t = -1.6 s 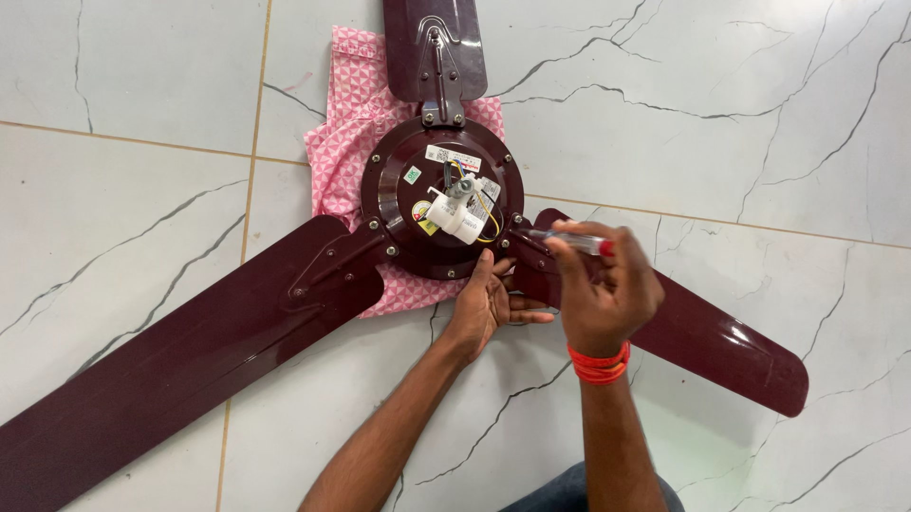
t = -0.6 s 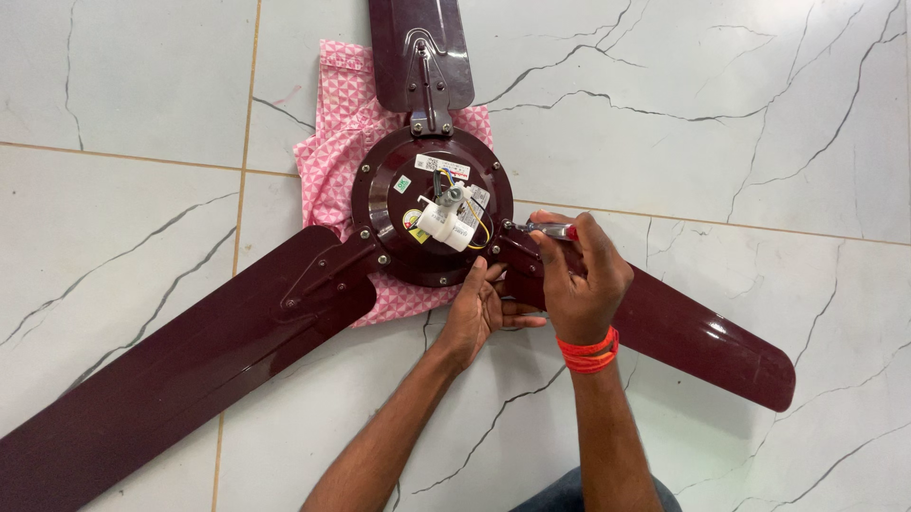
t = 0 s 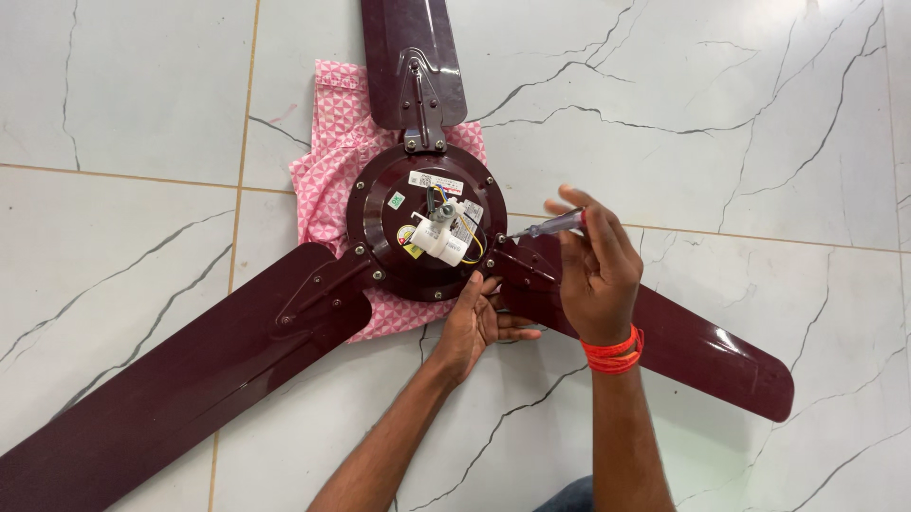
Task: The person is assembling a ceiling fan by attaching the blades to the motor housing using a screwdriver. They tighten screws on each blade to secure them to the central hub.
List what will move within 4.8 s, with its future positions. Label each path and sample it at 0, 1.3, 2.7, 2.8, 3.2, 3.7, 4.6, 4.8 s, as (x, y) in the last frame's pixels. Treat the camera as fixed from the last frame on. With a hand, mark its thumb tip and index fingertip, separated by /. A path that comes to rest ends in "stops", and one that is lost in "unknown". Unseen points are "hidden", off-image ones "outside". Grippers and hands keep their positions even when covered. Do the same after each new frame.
clear screwdriver with red cap: (549, 226) (532, 236) (537, 238) (533, 243) (554, 244) (533, 293) (529, 269) (528, 268)
small silver blade screw: (501, 239) (501, 236) (502, 237) (501, 238) (500, 237) (523, 185) stops
left hand: (474, 267)/(526, 274) (474, 265)/(527, 274) (480, 271)/(518, 276) (478, 270)/(521, 278) (491, 283)/(524, 282) (494, 313)/(491, 278) (476, 320)/(450, 272) (477, 319)/(459, 271)
right hand: (559, 233)/(580, 195) (511, 237)/(539, 202) (515, 229)/(552, 228) (514, 230)/(553, 235) (538, 236)/(570, 237) (525, 298)/(523, 275) (505, 307)/(518, 278) (505, 306)/(516, 277)

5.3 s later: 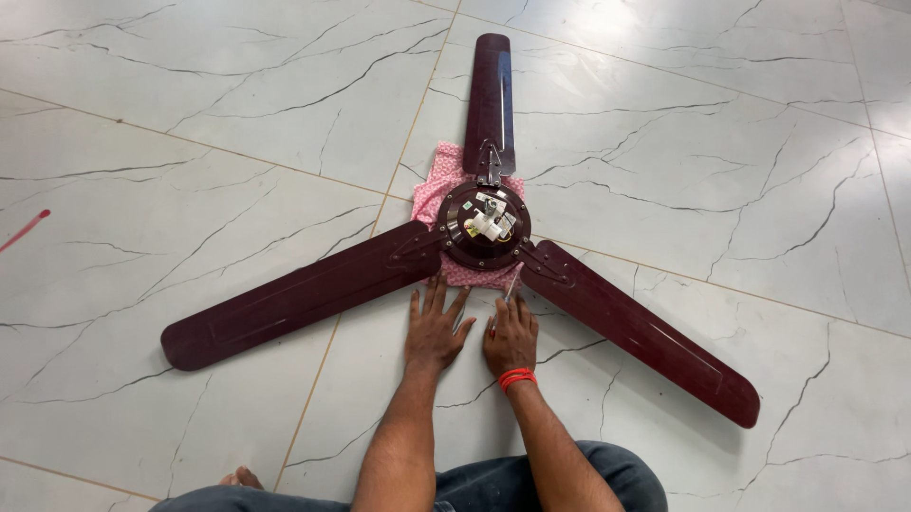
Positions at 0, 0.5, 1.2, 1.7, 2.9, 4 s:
clear screwdriver with red cap: (510, 290) (497, 310) (482, 285) (475, 275) (489, 275) (436, 254)
left hand: (473, 321)/(466, 285) (473, 323)/(464, 288) (456, 326)/(448, 291) (437, 292)/(437, 247) (382, 305)/(388, 239) (361, 301)/(391, 249)
right hand: (491, 321)/(499, 300) (486, 333)/(491, 312) (467, 310)/(473, 292) (461, 307)/(466, 282) (471, 304)/(477, 279) (432, 260)/(438, 254)

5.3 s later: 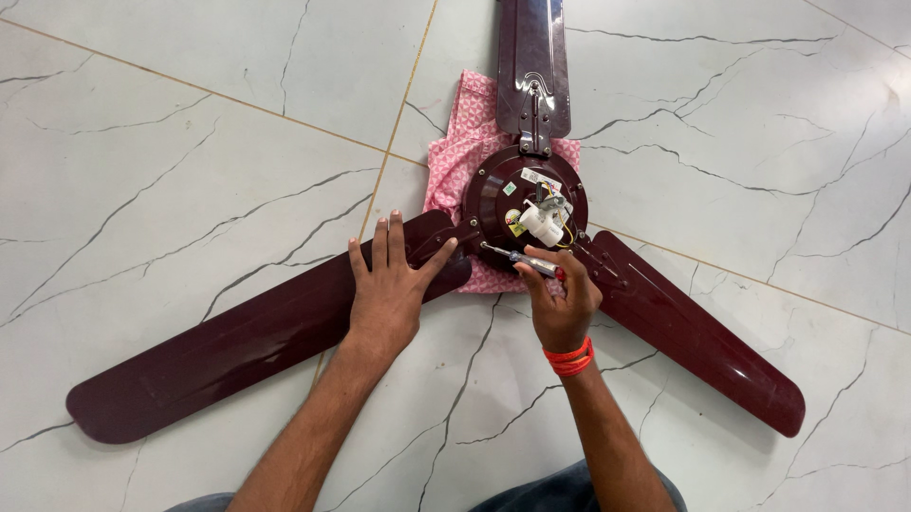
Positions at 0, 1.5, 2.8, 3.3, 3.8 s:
clear screwdriver with red cap: (528, 262) (512, 244) (510, 243) (517, 247) (500, 246)
left hand: (399, 291)/(452, 237) (404, 290)/(454, 237) (400, 288)/(455, 239) (402, 287)/(456, 235) (452, 272)/(510, 242)
right hand: (518, 265)/(546, 247) (514, 250)/(524, 231) (509, 250)/(520, 216) (503, 247)/(524, 241) (500, 247)/(495, 232)

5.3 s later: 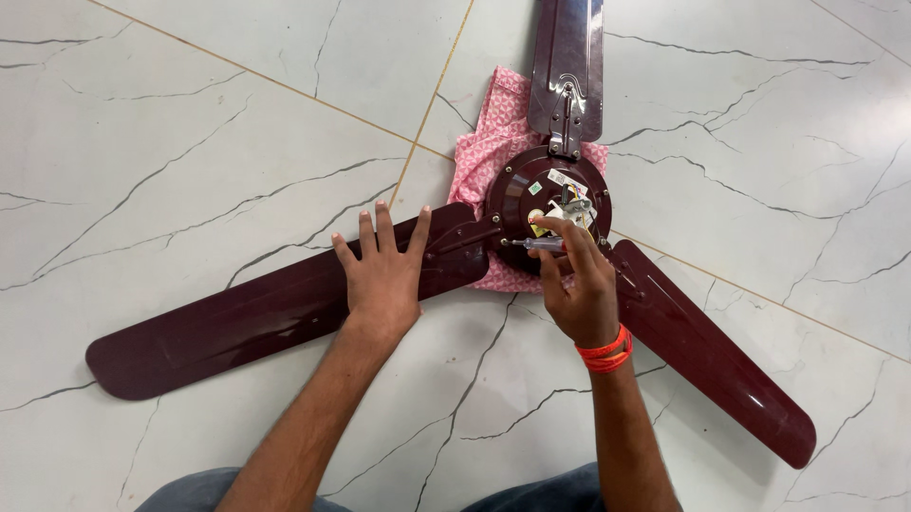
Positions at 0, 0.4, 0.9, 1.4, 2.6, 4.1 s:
left hand: (411, 305)/(423, 210) (398, 296)/(426, 213) stops
right hand: (542, 251)/(554, 218) (530, 251)/(549, 238) (531, 248)/(562, 240) (539, 256)/(554, 222) (515, 257)/(535, 251) (534, 271)/(529, 247)

